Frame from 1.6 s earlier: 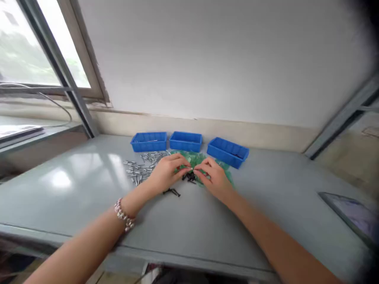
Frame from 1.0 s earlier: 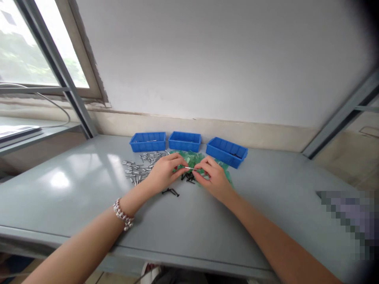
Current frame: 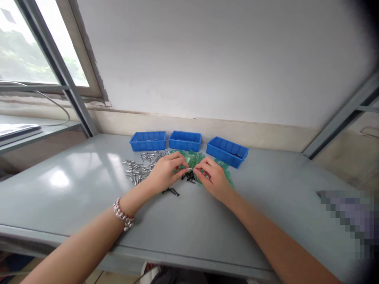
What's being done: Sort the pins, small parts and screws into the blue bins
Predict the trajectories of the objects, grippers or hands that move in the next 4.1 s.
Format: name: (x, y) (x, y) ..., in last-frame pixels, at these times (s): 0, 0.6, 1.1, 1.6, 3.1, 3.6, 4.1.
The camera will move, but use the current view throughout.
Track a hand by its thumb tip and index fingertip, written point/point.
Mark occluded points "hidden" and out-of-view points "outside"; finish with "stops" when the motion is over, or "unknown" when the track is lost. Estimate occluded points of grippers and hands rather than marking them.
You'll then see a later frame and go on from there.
silver metal pin: (191, 169) (190, 168) (191, 169) (192, 170) (148, 144) hidden hidden
left hand: (188, 169)/(187, 169) (189, 170)/(188, 169) (190, 169)/(188, 168) (193, 174)/(192, 172) (149, 139)/(143, 143) (156, 142)/(151, 146) (160, 145)/(155, 148)
right hand: (196, 170)/(194, 172) (195, 171)/(194, 171) (196, 170)/(194, 171) (195, 172)/(191, 171) (196, 170)/(193, 167) (196, 171)/(193, 168) (194, 178)/(193, 179)

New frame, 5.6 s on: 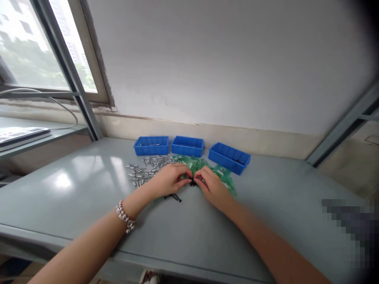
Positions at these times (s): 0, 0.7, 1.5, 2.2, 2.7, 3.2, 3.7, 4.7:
black screw: (192, 178) (192, 177) (193, 179) (195, 176) (233, 150) hidden hidden hidden
left hand: (190, 181)/(192, 179) (190, 175)/(190, 176) (190, 177)/(191, 179) (191, 177)/(191, 177) (198, 195)/(196, 200) (184, 186)/(190, 186) (181, 192)/(192, 181) (189, 180)/(192, 179)
right hand: (197, 178)/(195, 181) (196, 178)/(194, 179) (198, 180)/(195, 183) (202, 177)/(199, 179) (232, 150)/(228, 152) (203, 174)/(200, 169) (201, 188)/(197, 185) (199, 177)/(194, 177)

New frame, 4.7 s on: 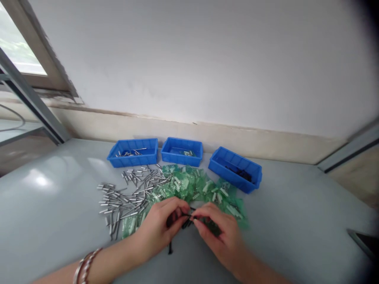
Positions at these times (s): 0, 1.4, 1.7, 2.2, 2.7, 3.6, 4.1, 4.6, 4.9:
black screw: (189, 216) (203, 204) (238, 171) hidden hidden hidden hidden hidden hidden
left hand: (184, 217)/(188, 214) (185, 218)/(187, 218) (185, 220)/(187, 220) (189, 225)/(184, 225) (184, 223)/(190, 223) stops
right hand: (199, 220)/(192, 219) (213, 203)/(207, 200) (241, 174)/(243, 173) (210, 207)/(208, 200) (201, 218)/(195, 217) stops

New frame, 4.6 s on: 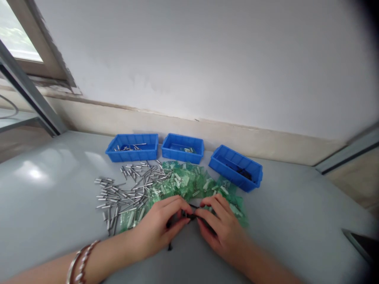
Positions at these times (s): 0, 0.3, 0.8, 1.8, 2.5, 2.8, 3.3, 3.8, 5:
left hand: (185, 219)/(190, 217) (185, 218)/(190, 218) (184, 219)/(189, 219) (184, 222)/(191, 221) (185, 219)/(192, 218) (186, 218)/(191, 215) (160, 174)/(160, 171) (176, 202)/(180, 203) (178, 216)/(183, 212)
right hand: (202, 217)/(194, 215) (202, 217)/(195, 215) (204, 216)/(195, 214) (203, 215)/(195, 214) (203, 216)/(196, 214) (204, 216)/(196, 214) (207, 212)/(199, 200) (202, 219)/(195, 208) (205, 237)/(201, 220)

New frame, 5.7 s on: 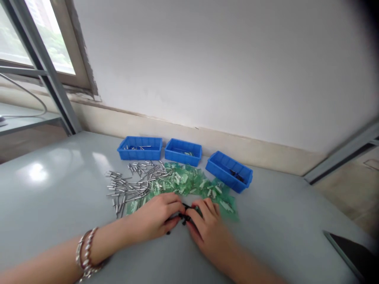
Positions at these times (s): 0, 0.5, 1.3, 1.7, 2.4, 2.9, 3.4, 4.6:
black screw: hidden hidden (183, 209) (186, 209) (187, 210) (188, 202) (186, 212) (190, 209)
left hand: (178, 218)/(185, 217) (177, 223)/(187, 217) (177, 210)/(183, 208) (177, 209)/(184, 209) (176, 215)/(185, 213) (179, 210)/(186, 206) (179, 214)/(185, 211) (182, 215)/(189, 205)
right hand: (190, 219)/(186, 216) (195, 218)/(187, 217) (186, 227)/(185, 214) (191, 220)/(185, 217) (192, 222)/(187, 221) (194, 218)/(189, 211) (194, 214)/(190, 215) (200, 210)/(193, 209)

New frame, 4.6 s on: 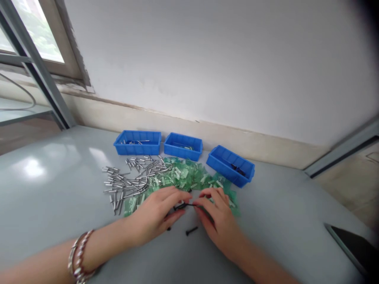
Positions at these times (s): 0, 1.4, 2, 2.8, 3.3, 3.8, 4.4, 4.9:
black screw: (192, 204) (250, 166) (242, 170) hidden hidden hidden hidden hidden
black screw: (179, 207) (183, 206) (184, 208) (185, 207) (190, 206) stops
left hand: (183, 211)/(191, 201) (175, 209)/(187, 204) (178, 212)/(187, 207) (179, 207)/(188, 206) (181, 209)/(191, 205) stops
right hand: (202, 205)/(194, 204) (253, 168)/(251, 166) (249, 170)/(246, 168) (230, 178)/(226, 176) (200, 208)/(193, 206) stops

